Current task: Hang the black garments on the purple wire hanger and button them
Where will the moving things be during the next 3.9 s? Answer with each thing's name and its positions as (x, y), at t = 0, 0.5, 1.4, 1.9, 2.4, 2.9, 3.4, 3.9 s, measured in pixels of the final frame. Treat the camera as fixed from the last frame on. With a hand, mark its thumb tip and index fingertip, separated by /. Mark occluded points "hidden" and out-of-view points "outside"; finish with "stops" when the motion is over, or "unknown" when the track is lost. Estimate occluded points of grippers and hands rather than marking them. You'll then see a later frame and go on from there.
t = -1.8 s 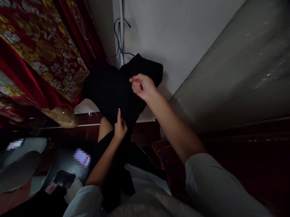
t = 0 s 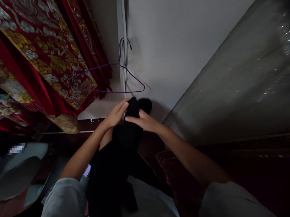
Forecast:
black garment: (128, 130) (130, 116) (130, 108) (137, 105) (129, 105) (124, 110) (116, 142) (138, 102)
purple wire hanger: (119, 71) (119, 71) (124, 67) (125, 62) (118, 62) (92, 68) (124, 102) (151, 45)
left hand: (129, 105)/(132, 112) (112, 116)/(110, 120) (93, 81)/(99, 79) (104, 72)/(107, 69) (103, 72)/(107, 69) (88, 71)/(93, 72) (140, 94)/(148, 91) (96, 74)/(95, 63)
right hand: (124, 120)/(123, 119) (134, 87)/(133, 86) (154, 84)/(154, 78) unknown

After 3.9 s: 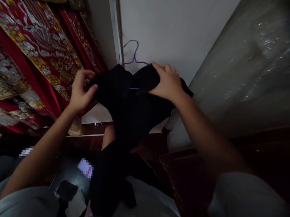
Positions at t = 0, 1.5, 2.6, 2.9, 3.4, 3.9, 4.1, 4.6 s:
black garment: (134, 105) (127, 108) (126, 109) (128, 106) (129, 113) (125, 116) (129, 121) (127, 130)
purple wire hanger: (135, 63) (125, 79) stops
left hand: (97, 84)/(96, 75) (135, 138)/(121, 128) (133, 141)/(134, 143) (132, 123)/(129, 116) (136, 85)/(132, 89) unknown
right hand: (144, 88)/(150, 66) (134, 138)/(136, 135) (135, 92)/(136, 94) (134, 83)/(134, 84) (134, 89)/(132, 89) (129, 111)/(126, 113) (130, 114)/(128, 116) (125, 118)/(128, 119)

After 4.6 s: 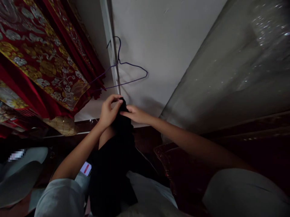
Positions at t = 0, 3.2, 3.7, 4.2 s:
black garment: (122, 127) (134, 100) (130, 105) (133, 104)
purple wire hanger: (119, 71) (122, 54) (118, 59) (119, 66)
left hand: (122, 99)/(123, 99) (102, 84)/(100, 78) (111, 83)/(109, 75) (115, 90)/(113, 80)
right hand: (120, 113)/(123, 114) (177, 73)/(173, 76) (146, 85)/(152, 94) (149, 91)/(153, 93)

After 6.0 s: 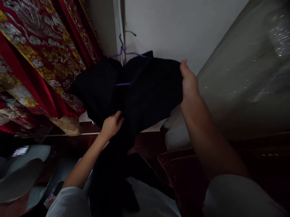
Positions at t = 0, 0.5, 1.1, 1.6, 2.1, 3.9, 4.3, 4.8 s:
black garment: (129, 96) (127, 106) (128, 108) (129, 108) (126, 109) (130, 114) (126, 125) (140, 131)
purple wire hanger: (115, 67) (123, 79) stops
left hand: (123, 119)/(122, 112) (130, 130)/(130, 131) (131, 135)/(130, 135) (132, 139)/(124, 130) (130, 141)/(127, 136) unknown

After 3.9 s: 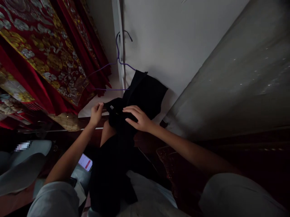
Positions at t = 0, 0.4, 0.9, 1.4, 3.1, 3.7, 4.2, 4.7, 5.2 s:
black garment: (129, 108) (124, 120) (139, 126) (128, 119) (132, 106) (133, 91) (111, 134) (122, 104) (122, 101)
purple wire hanger: (118, 70) (118, 70) (118, 70) (118, 70) (120, 63) (103, 57) (102, 97) (140, 60) (122, 60)
right hand: (126, 120)/(122, 112) (118, 126)/(114, 126) (142, 109)/(134, 110) (135, 90)/(133, 90) unknown

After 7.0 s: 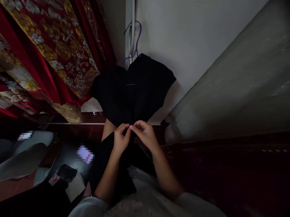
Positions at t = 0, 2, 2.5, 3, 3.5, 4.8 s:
black garment: (130, 96) (124, 101) (128, 120) (143, 119) (135, 115) (140, 112)
left hand: (131, 127)/(133, 127) (90, 80)/(94, 88) (125, 97)/(127, 99) (125, 119)/(120, 122) (106, 120)/(104, 120) (110, 110)/(113, 106)
right hand: (130, 126)/(133, 128) (133, 102)/(130, 105) (125, 114)/(123, 106) (142, 92)/(139, 89) (151, 85)/(152, 87) (158, 85)/(161, 87)

